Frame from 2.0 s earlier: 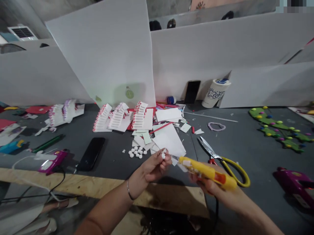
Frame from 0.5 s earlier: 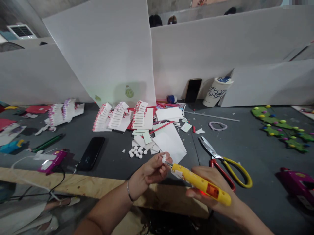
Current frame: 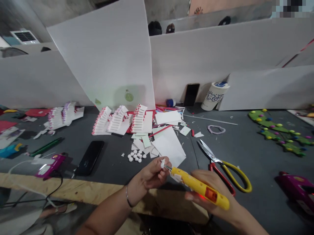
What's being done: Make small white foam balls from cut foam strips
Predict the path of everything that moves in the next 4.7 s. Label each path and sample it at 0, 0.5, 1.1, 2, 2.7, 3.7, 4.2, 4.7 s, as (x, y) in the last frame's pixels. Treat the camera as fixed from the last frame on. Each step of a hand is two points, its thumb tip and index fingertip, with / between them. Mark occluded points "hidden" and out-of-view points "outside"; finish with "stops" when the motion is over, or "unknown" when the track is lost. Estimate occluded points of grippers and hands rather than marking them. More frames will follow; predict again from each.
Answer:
yellow hot glue gun: (199, 187) (200, 188) (208, 181) (192, 159) stops
small white foam ball: (163, 163) (162, 165) (163, 161) (178, 169) (181, 176) (175, 168) (175, 166) (176, 163)
left hand: (162, 166)/(163, 166) (164, 167)/(163, 167) (162, 164)/(163, 165) (178, 172)/(177, 170) (182, 179)/(180, 177) (177, 168)/(176, 167) (177, 167)/(174, 167) (177, 163)/(175, 164)
right hand: (183, 195)/(197, 196) (184, 197)/(197, 198) (191, 184)/(204, 187) (182, 171)/(178, 170) (182, 173)/(182, 176) (179, 167)/(178, 169) (177, 168)/(175, 167) (175, 164)/(175, 165)

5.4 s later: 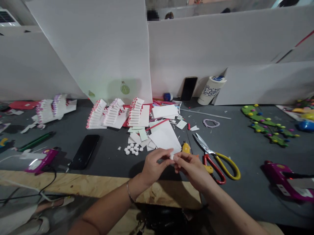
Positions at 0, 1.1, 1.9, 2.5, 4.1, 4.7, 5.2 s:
small white foam ball: (172, 157) (173, 158) (169, 161) (137, 161) (137, 161) (136, 159) (136, 159)
left hand: (174, 161)/(174, 152) (173, 161)/(176, 159) (171, 163)/(175, 160) (137, 166)/(139, 157) (138, 164)/(138, 160) (130, 153)/(130, 145) (127, 150)/(128, 146)
right hand: (173, 157)/(172, 162) (172, 157)/(174, 162) (170, 161)/(170, 166) (173, 163)/(169, 162) (153, 205)/(151, 210) unknown

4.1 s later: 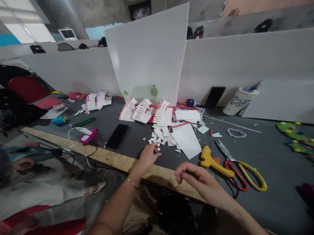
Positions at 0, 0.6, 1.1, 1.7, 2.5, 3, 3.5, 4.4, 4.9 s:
yellow hot glue gun: (211, 162) (211, 162) (211, 162) (211, 155) (254, 152) (249, 156) stops
red and yellow handled scissors: (232, 159) (232, 159) (232, 159) (232, 159) (232, 159) (232, 157) (250, 148) (214, 180) (187, 203)
white foam sheet piece: (187, 140) (187, 140) (187, 140) (187, 140) (189, 140) (189, 129) (179, 157) (169, 146) (172, 153)
left hand: (158, 153)/(159, 149) (153, 142)/(153, 136) (152, 138)/(153, 135) (177, 140)/(179, 141) (183, 138)/(186, 136) (178, 130)/(179, 129) (179, 156)/(177, 155) (166, 146)/(167, 142) (174, 157)/(173, 152)
right hand: (179, 174)/(176, 179) (248, 204)/outside (248, 181)/(233, 218) (216, 163)/(215, 159) (251, 156)/(258, 156) (235, 169)/(234, 167) (242, 153)/(250, 150) unknown

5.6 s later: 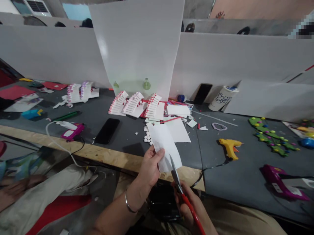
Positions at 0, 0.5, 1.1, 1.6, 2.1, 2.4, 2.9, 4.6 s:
red and yellow handled scissors: (180, 189) (176, 186) (178, 186) (178, 181) (175, 185) (173, 186) (173, 186) (173, 172)
white foam sheet piece: (165, 148) (164, 148) (166, 149) (169, 151) (166, 153) (163, 154) (163, 155) (166, 149)
left hand: (167, 150)/(164, 144) (158, 145)/(161, 144) (160, 147)/(162, 146) (164, 148)/(166, 149) (162, 150)/(164, 150) (158, 148)/(162, 147) (160, 149)/(162, 148) (161, 140)/(163, 139)
right hand: (182, 209)/(170, 187) (179, 207)/(170, 190) (180, 208)/(169, 188) (178, 195)/(171, 178) (175, 197)/(168, 181) (174, 198)/(168, 184) (176, 194)/(167, 178) (175, 177)/(169, 165)

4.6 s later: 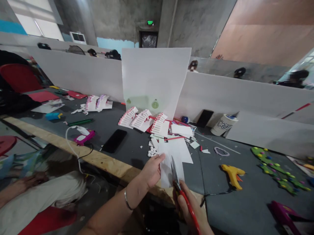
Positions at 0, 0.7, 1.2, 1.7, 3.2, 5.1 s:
red and yellow handled scissors: (178, 186) (174, 189) (174, 189) hidden (171, 186) hidden
white foam sheet piece: (171, 164) (168, 167) (167, 168) (168, 168) (165, 168) (163, 166)
left hand: (167, 155)/(169, 155) (165, 157)/(166, 159) (166, 158)/(167, 159) (166, 159)/(166, 161) (162, 157)/(163, 159) (166, 162)/(165, 164)
right hand: (178, 196)/(172, 182) (169, 195)/(166, 189) (168, 197)/(166, 189) unknown

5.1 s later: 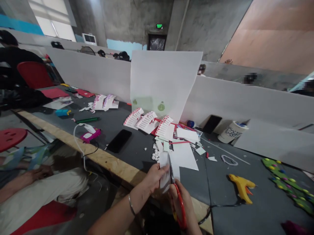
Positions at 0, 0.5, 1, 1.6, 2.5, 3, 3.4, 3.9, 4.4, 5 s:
red and yellow handled scissors: hidden (174, 182) (205, 179) (217, 167) stops
white foam sheet piece: (168, 170) (168, 170) (164, 163) (172, 169) (185, 171) (173, 175) stops
left hand: (171, 167)/(170, 168) (171, 167)/(169, 170) (162, 158)/(162, 157) (169, 162)/(171, 162) (177, 169)/(177, 171) (160, 174)/(159, 175) (159, 171)/(157, 173) (158, 169)/(156, 172) (158, 170)/(161, 172) (161, 172)/(158, 174)

